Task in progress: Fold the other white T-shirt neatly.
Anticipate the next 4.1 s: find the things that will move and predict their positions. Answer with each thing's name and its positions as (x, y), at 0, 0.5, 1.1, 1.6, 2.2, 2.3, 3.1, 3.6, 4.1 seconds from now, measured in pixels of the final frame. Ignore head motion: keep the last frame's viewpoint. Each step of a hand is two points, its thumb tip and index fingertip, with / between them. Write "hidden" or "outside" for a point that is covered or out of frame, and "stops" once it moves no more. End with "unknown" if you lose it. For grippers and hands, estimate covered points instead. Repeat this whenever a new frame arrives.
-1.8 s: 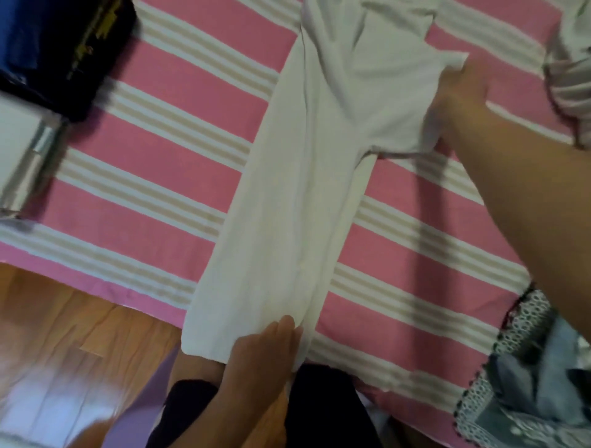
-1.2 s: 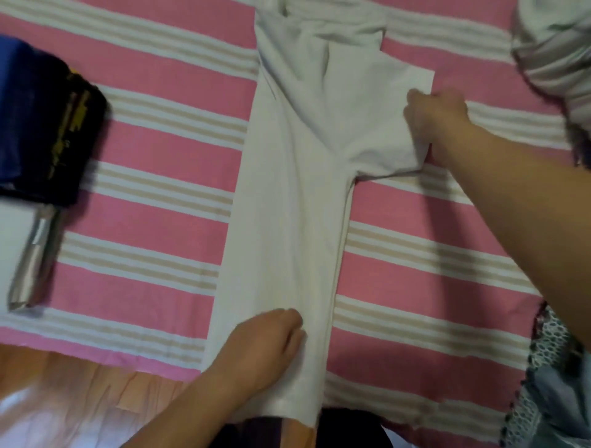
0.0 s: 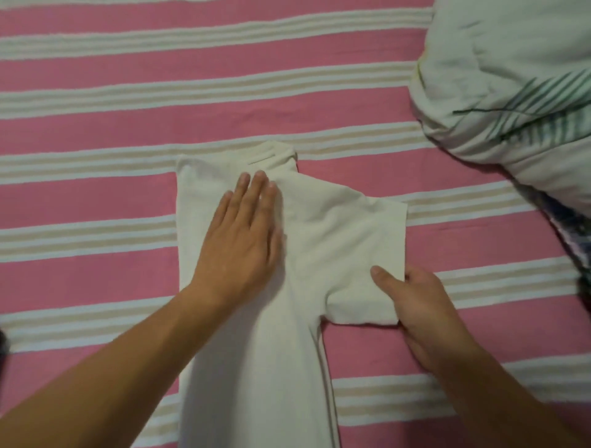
plain white T-shirt: (272, 314) (275, 321) (250, 346) (240, 355) (256, 365) (255, 368) (251, 414) (256, 399) (251, 396)
left hand: (273, 224)/(266, 181) (307, 213)/(300, 176) (210, 260)/(222, 250) (223, 276)/(223, 237) (249, 364)/(224, 298) (250, 367)/(225, 297) outside outside (223, 298)/(216, 253)
right hand: (371, 265)/(367, 267) (385, 272)/(377, 246) (284, 242)/(283, 218) (245, 284)/(243, 246) (324, 322)/(326, 331) (327, 316)/(328, 325) (305, 445)/(294, 391) outside (252, 286)/(256, 234)

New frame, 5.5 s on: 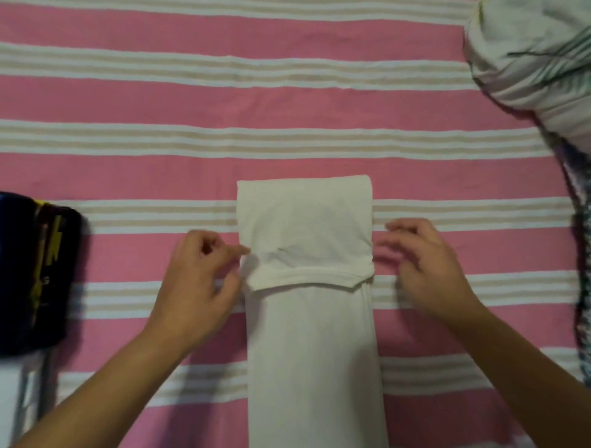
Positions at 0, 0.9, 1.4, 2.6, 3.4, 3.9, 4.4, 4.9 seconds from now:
plain white T-shirt: (309, 309) (311, 329) (311, 347) (313, 363) (316, 420) (314, 425) (321, 432) (313, 422)
left hand: (232, 266)/(247, 249) outside outside (319, 438)/(317, 381) outside (248, 353)/(243, 333) (325, 393)/(314, 345) (260, 385)/(251, 345)
right hand: (403, 260)/(372, 243) outside/(334, 410) outside (326, 424)/(326, 373) outside (369, 344)/(365, 324) (337, 385)/(350, 337) (352, 387)/(357, 340)

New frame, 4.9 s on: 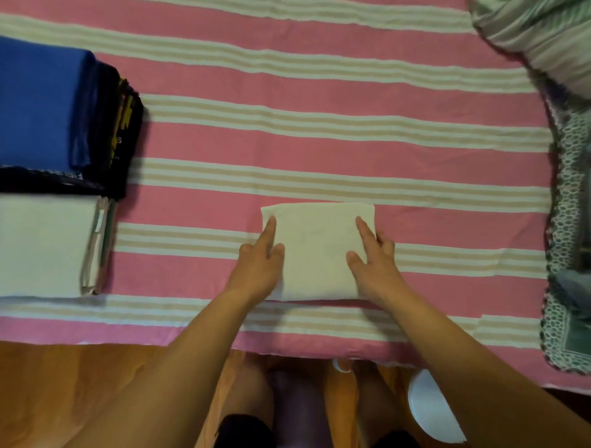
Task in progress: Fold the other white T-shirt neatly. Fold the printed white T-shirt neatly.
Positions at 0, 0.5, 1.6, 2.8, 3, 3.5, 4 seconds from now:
plain white T-shirt: (318, 251) (179, 323) outside outside stops
left hand: (276, 238)/(270, 212) (137, 322)/(153, 294) (28, 264)/(25, 232) outside unknown
right hand: (349, 250)/(356, 216) (242, 312)/(227, 276) (90, 244)/(82, 235) outside outside unknown

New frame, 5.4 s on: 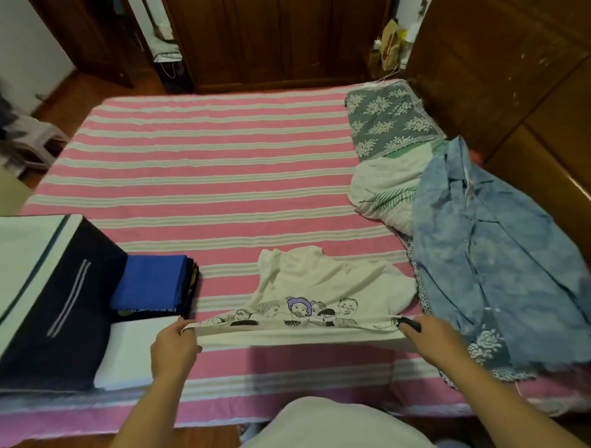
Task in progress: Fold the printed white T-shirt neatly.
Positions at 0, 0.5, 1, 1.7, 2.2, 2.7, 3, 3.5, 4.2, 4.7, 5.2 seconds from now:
printed white T-shirt: (314, 297) (317, 301) (318, 298) (316, 341) (312, 261) (292, 93) (284, 215) (283, 289) (283, 284) (296, 263) (301, 255)
left hand: (186, 330)/(192, 322) (185, 324)/(187, 309) (177, 317)/(189, 303) (186, 420)/(192, 422) (180, 238)/(188, 233) (48, 23)/(65, 20) (144, 275)/(152, 263) (209, 360)/(210, 366) (227, 353)/(216, 347) (316, 229)/(315, 214) (320, 229)/(320, 216)
right hand: (402, 324)/(414, 334) (396, 349)/(403, 341) (445, 328)/(434, 329) (444, 420)/(433, 422) (441, 236)/(429, 234) (510, 37)/(508, 31) (416, 246)/(415, 244) (375, 348)/(374, 352) (377, 349)/(383, 346) (354, 235)/(362, 234) (379, 247)/(390, 252)

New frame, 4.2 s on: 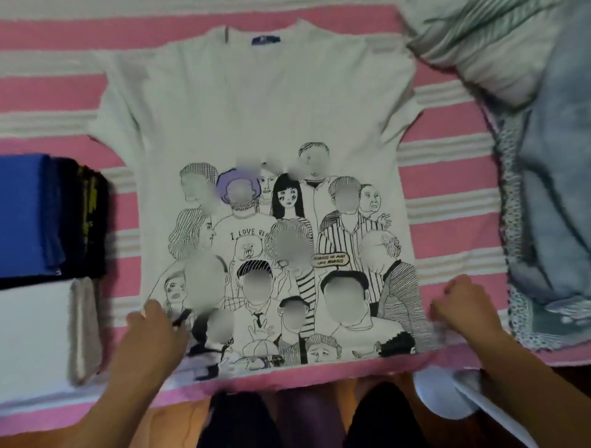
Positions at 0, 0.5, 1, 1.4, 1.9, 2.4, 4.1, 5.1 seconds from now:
printed white T-shirt: (272, 199) (292, 154) (302, 138) (294, 149) (277, 165) (289, 195) (241, 198) (241, 185)
left hand: (183, 330)/(160, 323) (334, 85)/(333, 50) (339, 85)/(341, 56) (343, 85)/(343, 57) (278, 94)/(297, 106) (307, 124)/(305, 130) (237, 226)/(236, 234) (177, 91)/(177, 115)
right hand: (435, 310)/(444, 304) (407, 99)/(419, 98) (451, 127)/(466, 136) (430, 121)/(436, 126) (342, 98)/(351, 91) (414, 305)/(425, 313) (346, 321)/(351, 316) (307, 102)/(303, 91)

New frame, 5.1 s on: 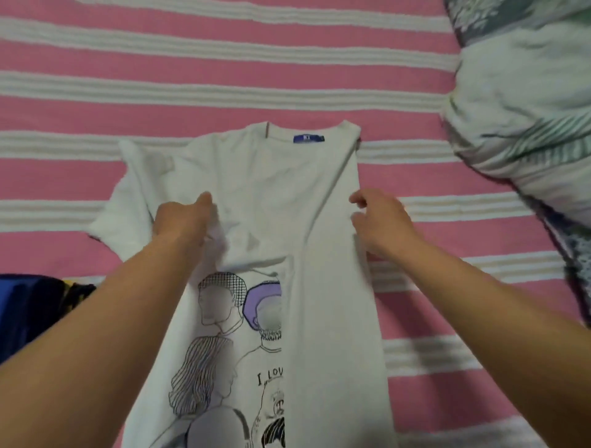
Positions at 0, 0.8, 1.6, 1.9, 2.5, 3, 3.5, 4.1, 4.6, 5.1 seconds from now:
printed white T-shirt: (268, 296) (255, 275) (255, 287) (252, 285) (264, 284) (285, 265) (289, 264) (265, 272) (259, 270) (228, 271)
left hand: (209, 194)/(203, 218) (190, 227)/(198, 209) (188, 232)/(199, 216) (185, 230)/(197, 214) (214, 184)/(225, 184) (335, 173)/(333, 169) (341, 171)/(339, 165) (305, 229)/(293, 192) (143, 205)/(91, 196) (105, 236)/(96, 233)
right hand: (359, 214)/(352, 198) (272, 221)/(277, 192) (285, 278)/(265, 264) (275, 298)/(258, 281) (273, 259)/(268, 262) (355, 247)/(354, 254) (364, 245)/(365, 254) (323, 205)/(336, 176) (222, 218)/(234, 183) (163, 191)/(185, 187)

